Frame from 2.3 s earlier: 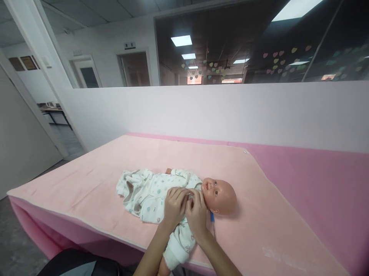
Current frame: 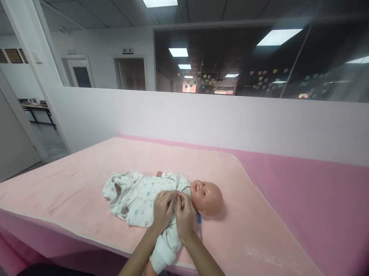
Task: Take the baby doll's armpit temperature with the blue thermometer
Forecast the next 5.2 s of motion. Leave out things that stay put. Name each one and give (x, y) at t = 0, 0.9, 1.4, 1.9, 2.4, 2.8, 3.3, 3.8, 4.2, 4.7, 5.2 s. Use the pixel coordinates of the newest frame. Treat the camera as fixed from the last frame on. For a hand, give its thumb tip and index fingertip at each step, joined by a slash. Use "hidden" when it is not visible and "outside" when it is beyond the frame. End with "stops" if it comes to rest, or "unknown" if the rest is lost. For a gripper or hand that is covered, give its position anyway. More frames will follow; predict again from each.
left hand: (174, 196)/(179, 193) (175, 196)/(178, 193) (175, 197)/(178, 193) (174, 196)/(176, 195) (174, 196)/(177, 193) (167, 198)/(170, 193) (163, 198)/(166, 197) (163, 201)/(167, 197) (160, 201)/(160, 197) (147, 201)/(149, 197) (152, 195)/(152, 197)
right hand: (180, 197)/(177, 193) (180, 197)/(176, 192) (180, 197)/(177, 191) (180, 197)/(176, 196) (179, 197)/(175, 195) (184, 199)/(180, 196) (174, 203)/(169, 195) (172, 201)/(168, 201) (172, 204)/(167, 204) (187, 212)/(183, 208) (204, 233)/(200, 228)

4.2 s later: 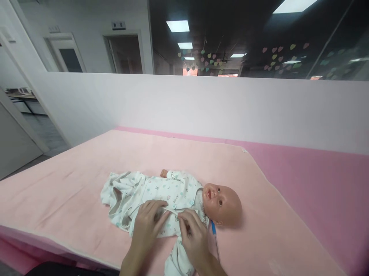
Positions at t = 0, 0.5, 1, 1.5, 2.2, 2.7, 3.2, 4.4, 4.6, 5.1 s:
blue-capped thermometer: (216, 240) (216, 240) (216, 240) (216, 240) (216, 240) (216, 240) (233, 238) hidden hidden hidden
white patterned baby onesie: (155, 201) (157, 206) (156, 206) (156, 206) (156, 206) (156, 206) (156, 206) (160, 213) stops
left hand: (167, 211)/(167, 206) (152, 211)/(155, 206) (157, 204)/(158, 205) (154, 212)/(158, 206) (149, 242)/(149, 223) (174, 205)/(178, 197) (181, 177)/(182, 182) (186, 171)/(183, 174) (187, 176)/(180, 184) (187, 178)/(180, 184)
right hand: (182, 218)/(177, 217) (203, 229)/(197, 223) (226, 259)/(219, 248) outside outside (222, 265)/(223, 266) (262, 257)/(251, 246) (197, 204)/(196, 207) (217, 190)/(213, 187) (228, 183)/(217, 190)

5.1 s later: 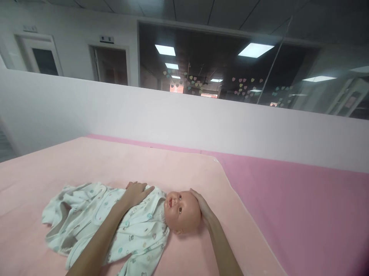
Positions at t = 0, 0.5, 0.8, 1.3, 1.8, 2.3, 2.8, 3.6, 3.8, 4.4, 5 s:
left hand: (154, 187)/(146, 194) (153, 186)/(146, 193) (152, 185)/(147, 192) (152, 186)/(148, 191) (152, 186)/(147, 191) (152, 186)/(146, 192) (152, 185)/(147, 190) (150, 197)/(152, 195) (145, 190)/(145, 185) (144, 192)/(144, 190) (144, 203)/(148, 198)
right hand: (189, 188)/(180, 196) (192, 188)/(184, 192) (191, 188)/(184, 190) (193, 190)/(188, 191) (193, 191)/(188, 190) (193, 190)/(188, 189) (192, 191)/(186, 191) (159, 197)/(161, 208) (150, 203)/(149, 205) (160, 200)/(157, 202) (181, 196)/(177, 196)

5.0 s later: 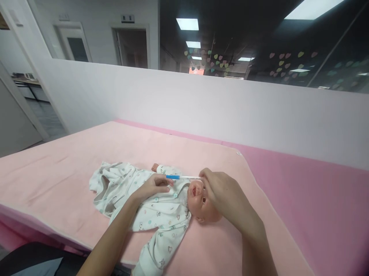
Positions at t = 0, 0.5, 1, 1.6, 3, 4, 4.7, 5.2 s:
blue-capped thermometer: (183, 177) (172, 179) (177, 172) (192, 187) hidden hidden (209, 265) (209, 265)
left hand: (170, 189)/(173, 184) (153, 174)/(159, 180) (157, 167)/(163, 180) (177, 197)/(180, 194) (173, 191)/(176, 189) (173, 197)/(174, 197) (173, 197)/(176, 196) (173, 196)/(173, 198)
right hand: (210, 188)/(206, 188) (198, 183)/(193, 188) (196, 170)/(192, 171) (213, 164)/(211, 168) (176, 201)/(172, 200) (174, 203)/(172, 205) (176, 202)/(173, 202) (178, 202)/(173, 203)

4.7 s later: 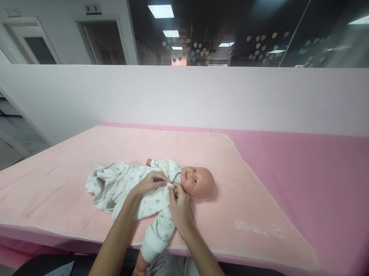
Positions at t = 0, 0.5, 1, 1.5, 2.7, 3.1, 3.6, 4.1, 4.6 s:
blue-capped thermometer: (193, 213) (193, 213) (193, 213) (193, 213) (193, 213) (193, 213) (193, 213) (193, 213) (197, 227)
right hand: (171, 187)/(169, 188) (172, 186)/(169, 188) (171, 186)/(170, 189) (169, 187)/(171, 188) (170, 186)/(170, 187) (170, 187)/(170, 187) (171, 186)/(170, 186) (185, 209)/(183, 206) (213, 219)/(211, 225)

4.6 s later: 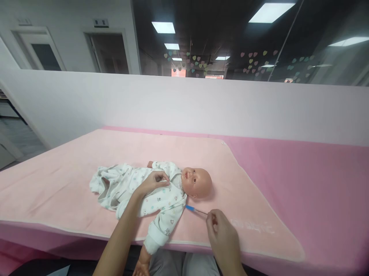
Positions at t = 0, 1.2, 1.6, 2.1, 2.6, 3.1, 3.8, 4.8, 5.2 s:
blue-capped thermometer: (198, 211) (204, 207) (199, 206) stops
left hand: (170, 183)/(168, 181) (170, 182)/(170, 180) (169, 184)/(171, 180) (167, 182)/(170, 175) (168, 178)/(169, 175) (169, 178)/(169, 175) (169, 179)/(168, 176) (167, 179)/(167, 177) (157, 181)/(160, 183)
right hand: (210, 213)/(209, 219) (215, 198)/(221, 214) (212, 206)/(212, 210) (168, 182)/(161, 175) (171, 182)/(165, 179) (169, 182)/(165, 179) (171, 182)/(165, 178) (169, 182)/(168, 175) (171, 185)/(165, 180)

